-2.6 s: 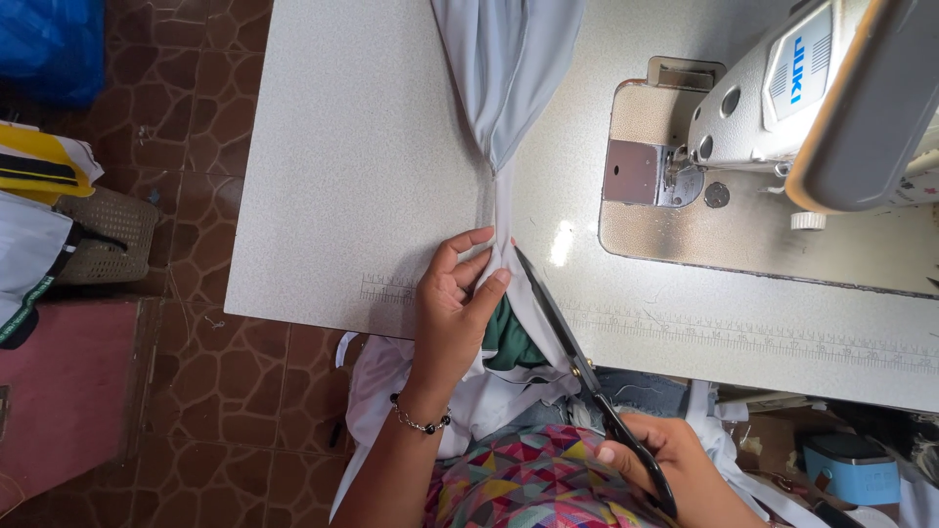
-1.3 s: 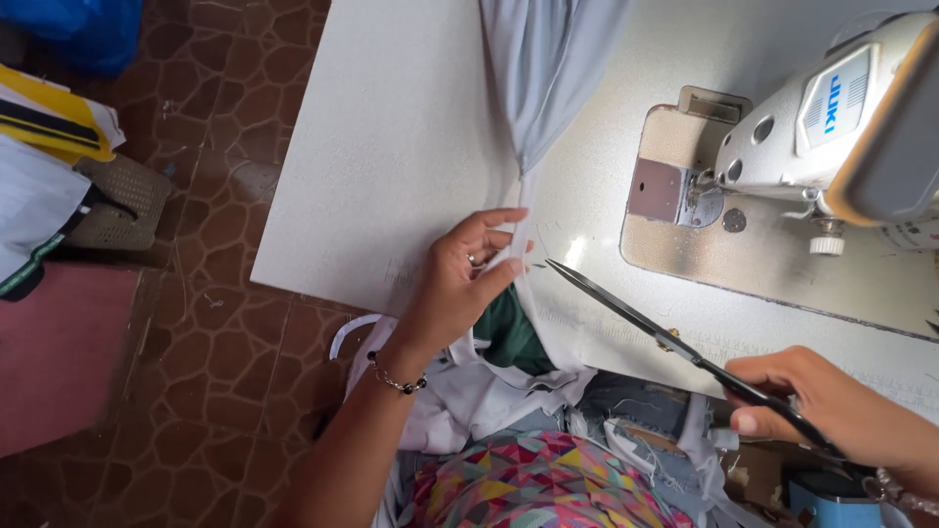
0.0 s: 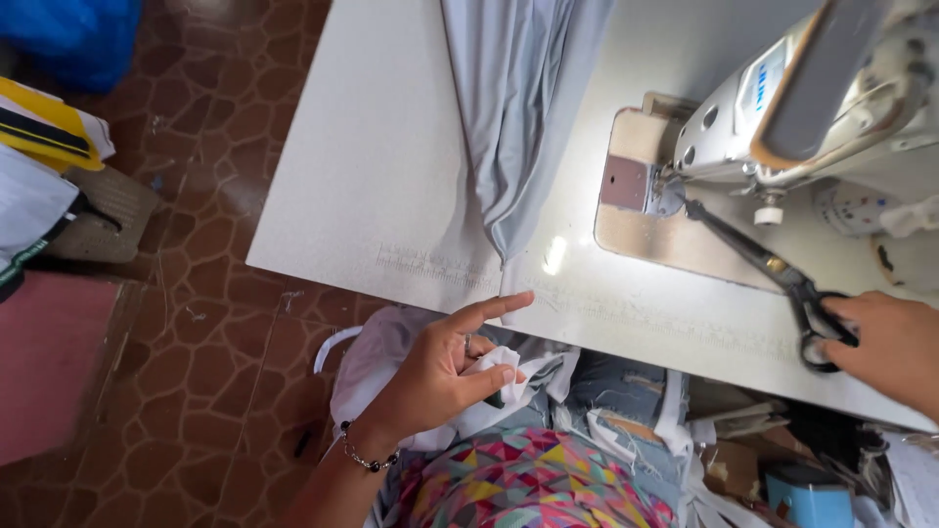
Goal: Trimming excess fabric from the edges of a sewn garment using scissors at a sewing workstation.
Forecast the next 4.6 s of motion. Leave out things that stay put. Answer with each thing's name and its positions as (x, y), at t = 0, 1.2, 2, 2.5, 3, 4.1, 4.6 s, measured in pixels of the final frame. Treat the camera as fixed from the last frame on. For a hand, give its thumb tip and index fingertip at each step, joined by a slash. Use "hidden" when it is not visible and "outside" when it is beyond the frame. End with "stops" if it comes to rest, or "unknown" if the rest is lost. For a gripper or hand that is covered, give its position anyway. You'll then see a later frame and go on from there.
large black tailor's scissors: (785, 276) (804, 275) stops
white and green jersey: (462, 374) outside hidden hidden hidden hidden hidden
white and green jersey: (521, 103) (546, 141) (567, 20) (544, 109) (449, 164) (465, 177) (467, 184)
left hand: (518, 374)/(532, 300) outside (533, 234)/(509, 172) outside (109, 131)/(133, 111) (538, 159)/(532, 124) (585, 364)/(578, 371)
right hand: (816, 341)/(831, 299) (556, 215)/(572, 227) (612, 182)/(605, 169) (591, 328)/(594, 330) (643, 413)/(642, 418) (573, 374)/(592, 372) (629, 401)/(644, 383)

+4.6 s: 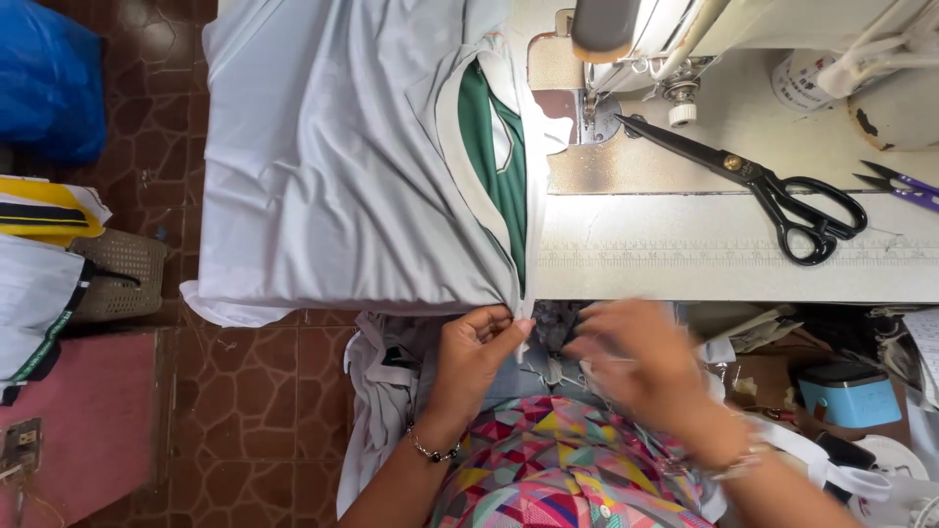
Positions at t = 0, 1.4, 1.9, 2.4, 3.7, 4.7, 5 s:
large black tailor's scissors: (748, 172) (673, 358) (663, 356) (792, 303) (828, 166) stops
white and green jersey: (367, 169) (378, 185) (377, 183) (381, 158) (225, 327) (383, 219) (386, 209)
left hand: (528, 322)/(523, 330) (516, 339)/(519, 344) (519, 340)/(523, 345) (562, 404)/(541, 343) (165, 202)/(157, 191) (507, 129)/(509, 55) (575, 281)/(567, 273)
right hand: (575, 350)/(584, 329) (705, 408)/(760, 380) (698, 401)/(748, 384) (821, 368)/(845, 362) unknown

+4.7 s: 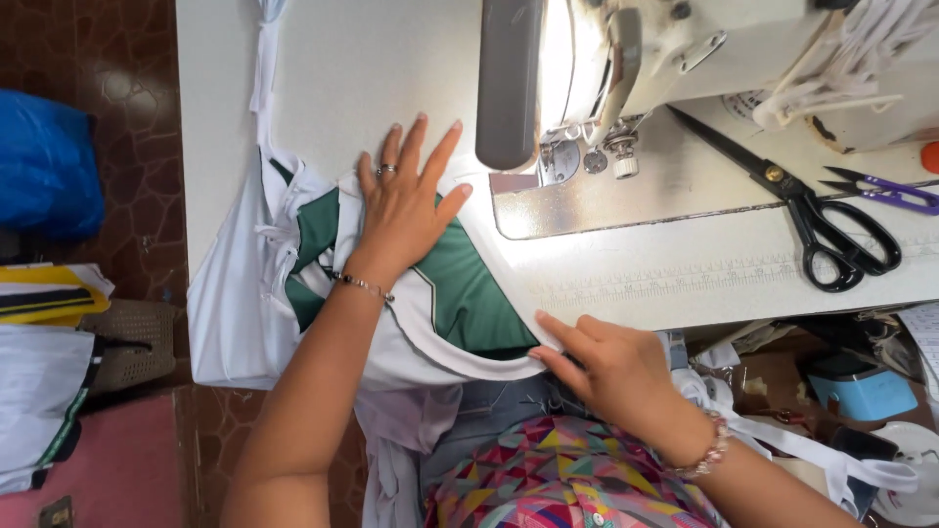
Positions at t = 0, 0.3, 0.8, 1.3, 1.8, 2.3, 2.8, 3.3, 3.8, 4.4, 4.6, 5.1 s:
large black tailor's scissors: (785, 183) (785, 183) (737, 312) (635, 416) (639, 421) (633, 422) (614, 410) (595, 389) (587, 392) (638, 392) (657, 413) (617, 403)
left hand: (464, 189)/(453, 122) (541, 347)/(533, 339) (514, 332)/(517, 324) (547, 354)/(549, 354) (547, 354)/(550, 354) (551, 357)/(553, 355) (554, 367)/(557, 362) (542, 375)/(544, 369) (546, 376)/(549, 368) (520, 339)/(522, 334) (508, 233)/(493, 192) (508, 223)/(523, 226)
right hand: (546, 350)/(549, 322) (833, 254)/(836, 223) (790, 408)/(777, 375) (674, 487)/(692, 505) (661, 496)/(665, 500) (648, 483)/(661, 509) (623, 474)/(642, 502) (614, 439)/(646, 488) (580, 438)/(615, 472) (646, 438)/(668, 493) (667, 462)/(694, 511) (623, 460)/(641, 491)

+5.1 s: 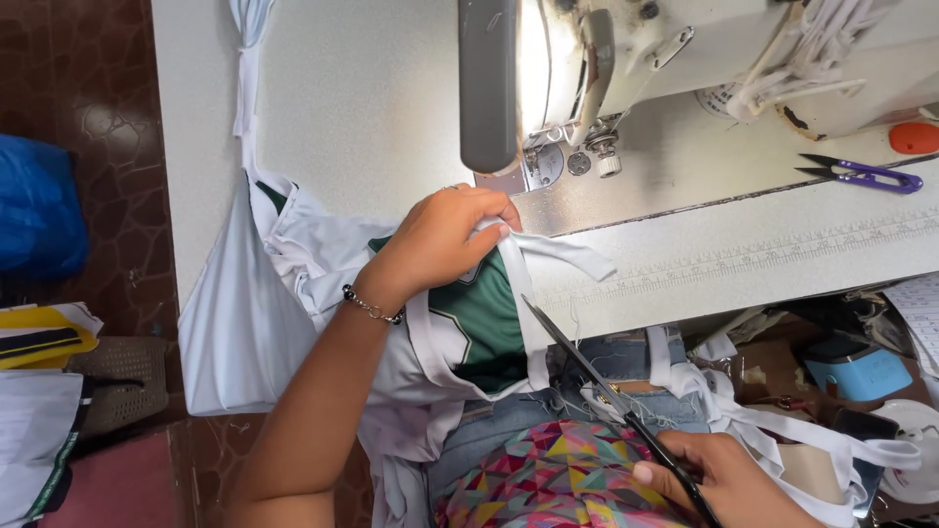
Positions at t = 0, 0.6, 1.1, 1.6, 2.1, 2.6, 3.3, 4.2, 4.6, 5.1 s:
large black tailor's scissors: (616, 399) (668, 421) (590, 389) (597, 417) (586, 408) (582, 387) (577, 370) (592, 378) (594, 368) (636, 362)
white and green jersey: (359, 301) (354, 308) (340, 316) (341, 324) (338, 324) (335, 322) (335, 321) (336, 316) stops
left hand: (496, 228)/(510, 230) (510, 283)/(505, 229) (510, 300)/(488, 248) (509, 298)/(485, 246) (507, 300)/(485, 248) (510, 312)/(485, 255) (511, 333)/(481, 295) (478, 285)/(482, 280) stops
right hand: (627, 456)/(648, 486) (694, 456)/(725, 507) (603, 447)/(630, 475) (610, 484)/(616, 515) (594, 468)/(629, 512) (593, 453)/(631, 488) (593, 437)/(640, 471) (607, 443)/(649, 467) (606, 420)/(656, 449) (648, 427)/(713, 448)

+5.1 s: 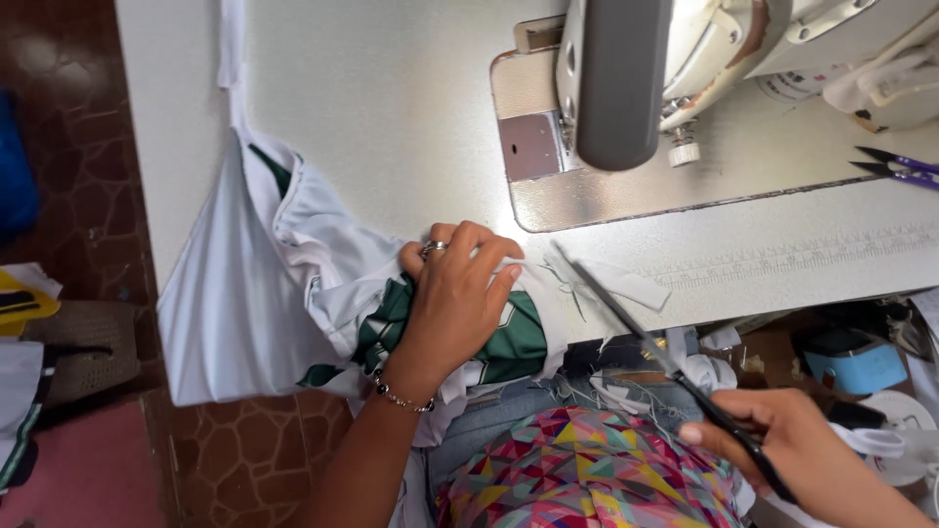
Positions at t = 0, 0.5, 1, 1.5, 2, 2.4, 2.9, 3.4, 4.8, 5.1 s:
large black tailor's scissors: (668, 364) (788, 268) (746, 182) (746, 182) (746, 182) (746, 182) (746, 182) (746, 181) (629, 349) (628, 340)
white and green jersey: (345, 301) (358, 335) (347, 344) (333, 393) outside (409, 339) (403, 344) (369, 332) (355, 349) (348, 349)
left hand: (512, 271)/(515, 270) (605, 480)/(624, 490) (425, 261)/(426, 266) (331, 272)/(350, 272) (380, 304)/(385, 302) (540, 237)/(534, 224) (379, 243)/(362, 239) (537, 314)/(518, 293) (511, 321)/(502, 313) (510, 323)/(500, 315)
right hand: (674, 429)/(743, 454) (775, 327)/(822, 364) (650, 306)/(635, 288) (469, 371)/(485, 336) outside (579, 386)/(602, 383) (531, 307)/(510, 266) (784, 261)/(793, 221) (685, 408)/(698, 400) (680, 404)/(690, 393)

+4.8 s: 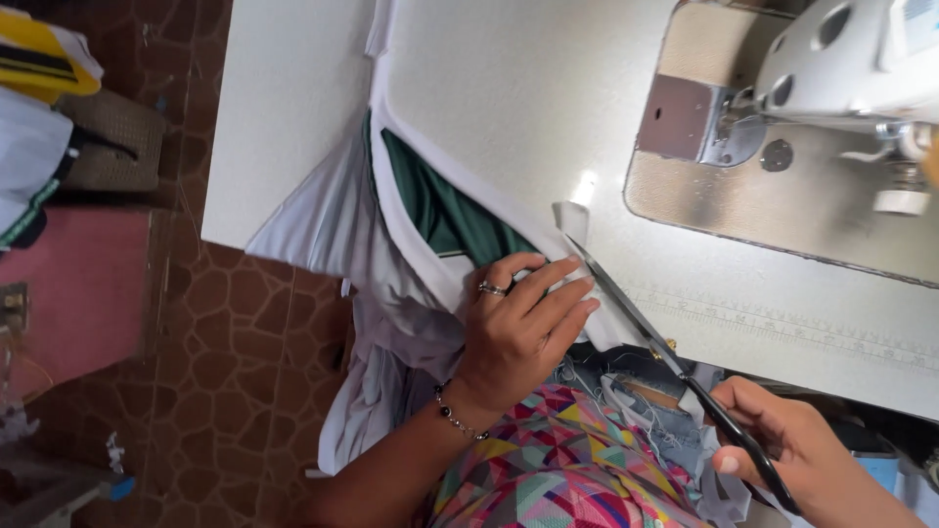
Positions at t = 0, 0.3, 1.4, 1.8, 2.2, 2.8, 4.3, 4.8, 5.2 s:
large black tailor's scissors: (678, 367) (680, 358) (739, 327) (765, 366) (672, 393) (717, 336) (672, 352) (681, 343) (732, 198)
white and green jersey: (418, 257) (409, 254) (409, 238) (410, 230) (431, 238) (455, 265) (418, 254) (436, 248) (440, 262)
left hand: (591, 295)/(588, 283) (588, 296)/(584, 285) (545, 278)/(564, 259) (586, 308)/(572, 286) (575, 291)/(569, 288) (437, 194)/(403, 167) (494, 280)/(489, 288) (415, 149)/(421, 135) (405, 111)/(402, 120)
right hand: (711, 444)/(720, 440) (706, 438)/(715, 431) (765, 408)/(797, 414) (787, 453)/(812, 473) (704, 462)/(697, 480) (727, 419)/(749, 434) (701, 433)/(719, 429) (702, 430)/(719, 403) (765, 303)/(786, 238)

